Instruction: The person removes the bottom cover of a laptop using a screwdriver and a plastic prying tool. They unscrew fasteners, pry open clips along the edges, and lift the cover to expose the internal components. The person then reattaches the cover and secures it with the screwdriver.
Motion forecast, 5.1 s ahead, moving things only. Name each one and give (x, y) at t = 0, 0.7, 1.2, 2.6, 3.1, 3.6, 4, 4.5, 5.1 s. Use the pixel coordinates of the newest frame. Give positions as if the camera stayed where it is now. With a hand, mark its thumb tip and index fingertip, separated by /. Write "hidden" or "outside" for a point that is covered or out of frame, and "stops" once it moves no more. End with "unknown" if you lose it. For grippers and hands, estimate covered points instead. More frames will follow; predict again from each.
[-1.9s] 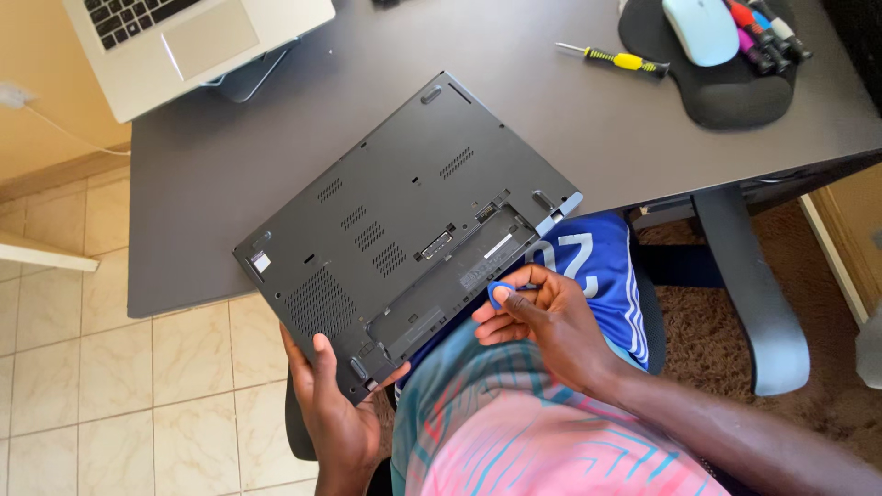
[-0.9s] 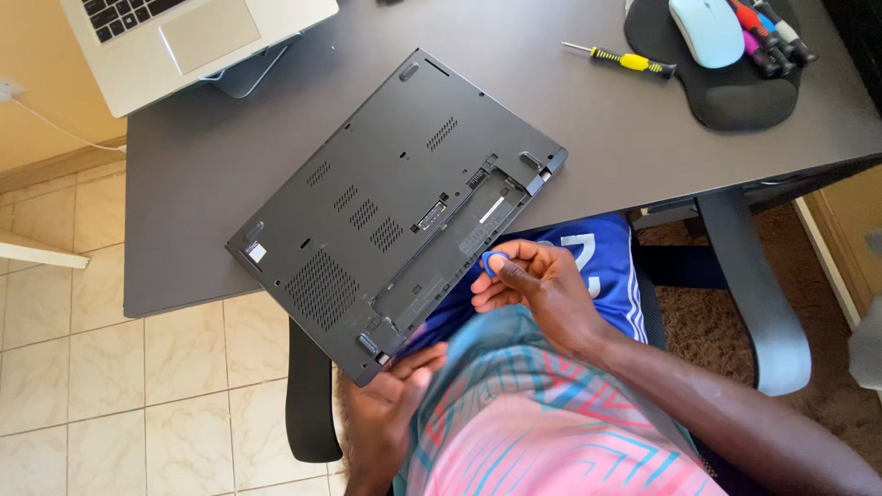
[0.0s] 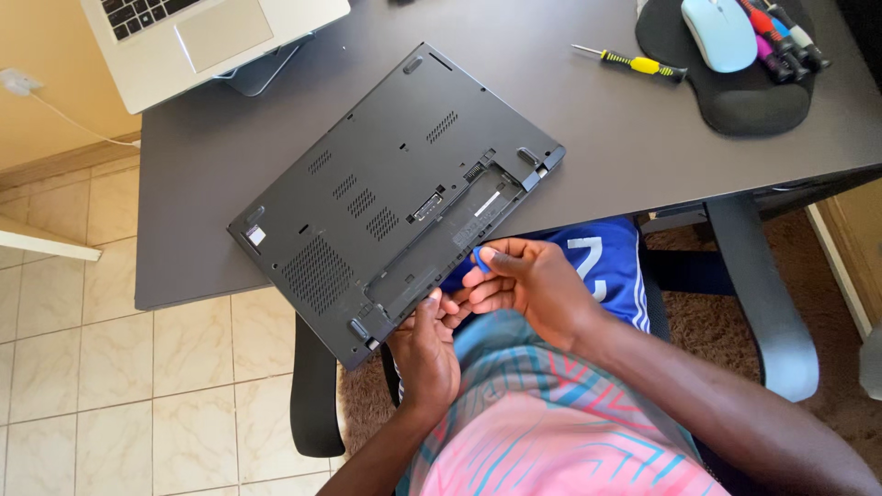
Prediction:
black laptop bottom cover: (391, 204) (400, 207) (391, 207) (348, 146) (337, 160) (360, 177) (369, 200) (438, 220) (549, 168)
black laptop body: (394, 209) (459, 169) (459, 169) (459, 169) (459, 169) (459, 169) (459, 169) (529, 170) (482, 144)
blue plastic pry pick: (482, 258) (481, 261) (456, 270) (432, 304) (507, 241) (480, 299) (545, 235) (625, 210) (640, 82)
left hand: (433, 296)/(438, 299) (363, 134)/(319, 116) (412, 151)/(353, 114) (272, 44)/(288, 50) (237, 60)/(265, 71) (268, 105)/(289, 108) (277, 142)/(298, 146) (331, 161)/(345, 156) (447, 187)/(447, 178)
right hand: (489, 250)/(475, 260) (482, 252)/(472, 264) (462, 259)/(452, 276) (438, 296)/(429, 312) (513, 230)/(498, 243) (493, 292)/(479, 305) (556, 221)/(537, 240) (637, 190)/(619, 222) (638, 68)/(622, 93)

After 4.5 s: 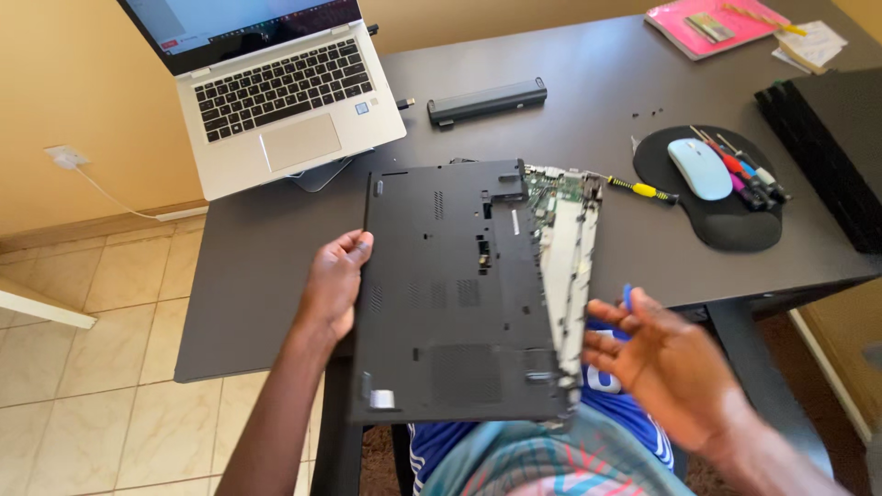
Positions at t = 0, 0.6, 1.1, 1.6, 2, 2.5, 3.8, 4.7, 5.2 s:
black laptop bottom cover: (455, 292) (557, 255) (554, 233) (555, 242) (558, 260) (538, 257) (531, 197) stops
black laptop body: (558, 262) (507, 233) (523, 231) (537, 240) (540, 262) (529, 264) (519, 210) stops
blue plastic pry pick: (628, 298) (633, 195) (665, 215) (663, 326) (697, 274) (676, 224) (623, 196) hidden hidden
left hand: (367, 234)/(378, 230) (472, 265)/(471, 257) (419, 195)/(438, 180) (428, 180)/(427, 141) (400, 233)/(395, 186) (381, 273)/(363, 230) (411, 276)/(406, 265) (433, 304)/(434, 283) (432, 304)/(435, 281)
right hand: (638, 282)/(623, 308) (631, 185)/(618, 200) (672, 199)/(655, 207) (672, 324)/(662, 304) (704, 273)/(686, 261) (680, 214)/(656, 217) (625, 209)/(620, 217) (470, 329)/(456, 295) (468, 324)/(454, 289)

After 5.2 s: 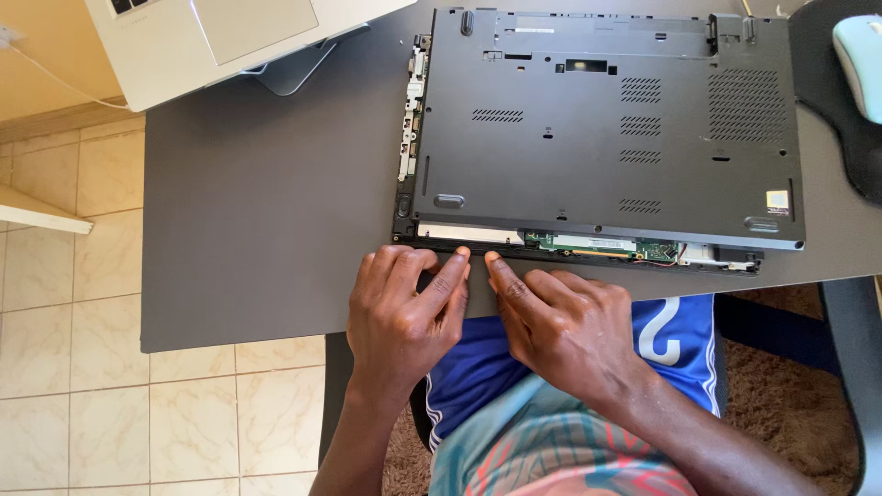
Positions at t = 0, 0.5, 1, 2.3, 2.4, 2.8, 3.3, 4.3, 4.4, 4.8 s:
left hand: (459, 274)/(465, 247) (472, 255)/(469, 250) (475, 257)/(470, 251) (472, 257)/(471, 239) (473, 255)/(468, 242) (466, 251)/(466, 244) (465, 274)/(475, 243) (478, 273)/(491, 244) (479, 274)/(490, 245) (486, 278)/(497, 241)
right hand: (506, 297)/(490, 256) (508, 293)/(492, 260) (504, 288)/(495, 246) (508, 289)/(494, 259) (509, 291)/(493, 258) (508, 293)/(489, 253) (506, 291)/(497, 249) (518, 301)/(514, 249) (519, 301)/(512, 249) (523, 295)/(520, 247)

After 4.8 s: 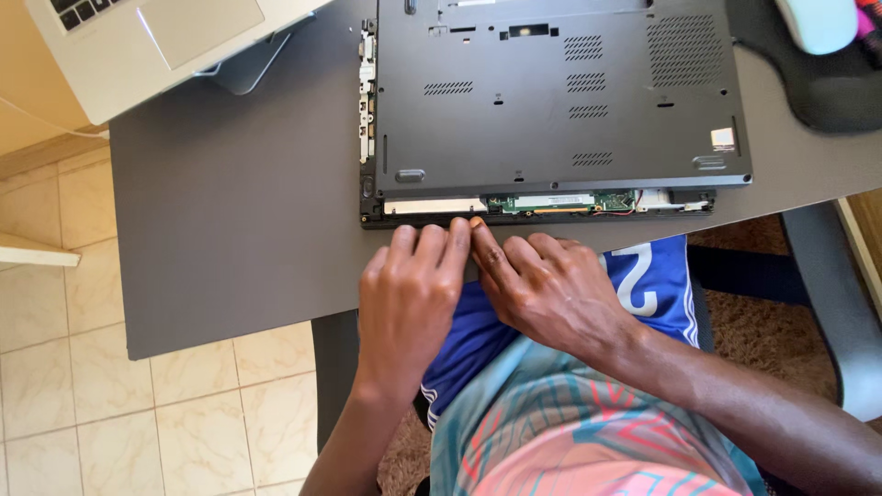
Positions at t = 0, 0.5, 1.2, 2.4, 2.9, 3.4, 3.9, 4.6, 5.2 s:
left hand: (452, 257)/(457, 219) (449, 250)/(464, 224) (406, 245)/(401, 237) (405, 258)/(411, 228) (405, 259)/(410, 227) (411, 261)/(410, 223) (408, 255)/(406, 216) (384, 261)/(388, 230) (382, 259)/(389, 222)
right hand: (491, 271)/(481, 223) (505, 266)/(488, 227) (497, 255)/(485, 225) (470, 267)/(439, 226) (467, 270)/(438, 227) (470, 267)/(436, 221) (468, 270)/(433, 226) (469, 261)/(444, 236) (477, 266)/(445, 243)

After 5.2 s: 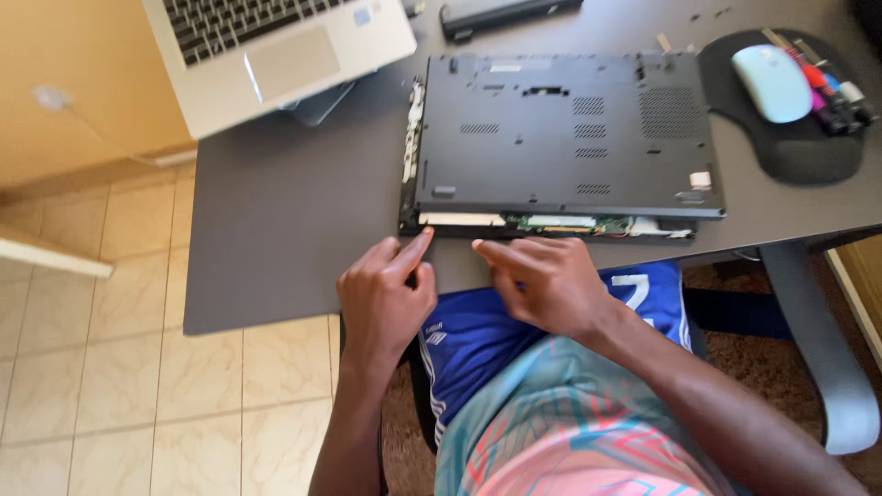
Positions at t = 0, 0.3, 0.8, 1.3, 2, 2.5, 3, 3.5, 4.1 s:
black laptop bottom cover: (565, 135) (565, 135) (573, 142) (586, 129) (567, 145) (562, 147) (559, 144) (575, 164) (568, 175)
black laptop body: (549, 154) (549, 154) (549, 154) (549, 154) (549, 154) (549, 154) (549, 154) (573, 167) (566, 178)
left hand: (418, 260)/(428, 227) (406, 163)/(386, 140) (468, 191)/(426, 162) (449, 201)/(443, 160) (451, 235)/(421, 180) (478, 232)/(428, 182) (483, 228)/(433, 175) (487, 288)/(463, 230) (518, 252)/(532, 211)
right hand: (501, 269)/(476, 246) (770, 147)/(735, 102) (724, 140)/(715, 132) (751, 125)/(729, 117) (717, 137)/(712, 127) (711, 132)/(708, 128) (712, 133)/(713, 122) (563, 268)/(560, 232) (563, 275)/(550, 230)

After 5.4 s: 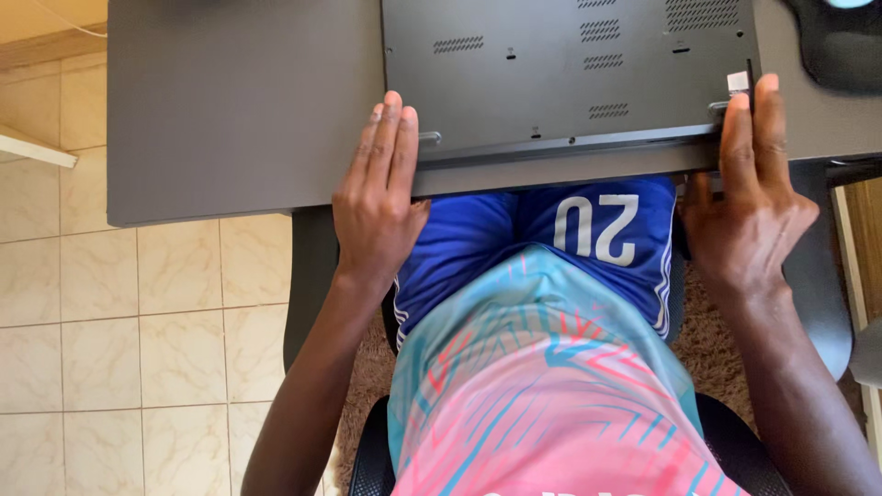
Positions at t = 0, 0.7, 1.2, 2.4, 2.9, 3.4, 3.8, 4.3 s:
black laptop bottom cover: (569, 69) (567, 64) (569, 68) (550, 120) (500, 156) (462, 140) (479, 120) (471, 147)
black laptop body: (569, 76) (571, 69) (572, 72) (563, 115) (514, 153) (472, 140) (489, 120) (479, 148)
left hand: (400, 187)/(405, 110) (432, 197)/(440, 172) (477, 205)/(500, 232) (477, 208)/(485, 250) (444, 211)/(465, 236) (497, 277)/(515, 291) (449, 281)/(470, 275) (376, 259)/(424, 256)
right hand: (705, 169)/(738, 95) (618, 212)/(603, 245) (544, 160)/(519, 222) (643, 184)/(606, 219) (692, 277)/(633, 297) (569, 220)/(570, 270) (619, 240)/(593, 277) (563, 265)/(539, 301)

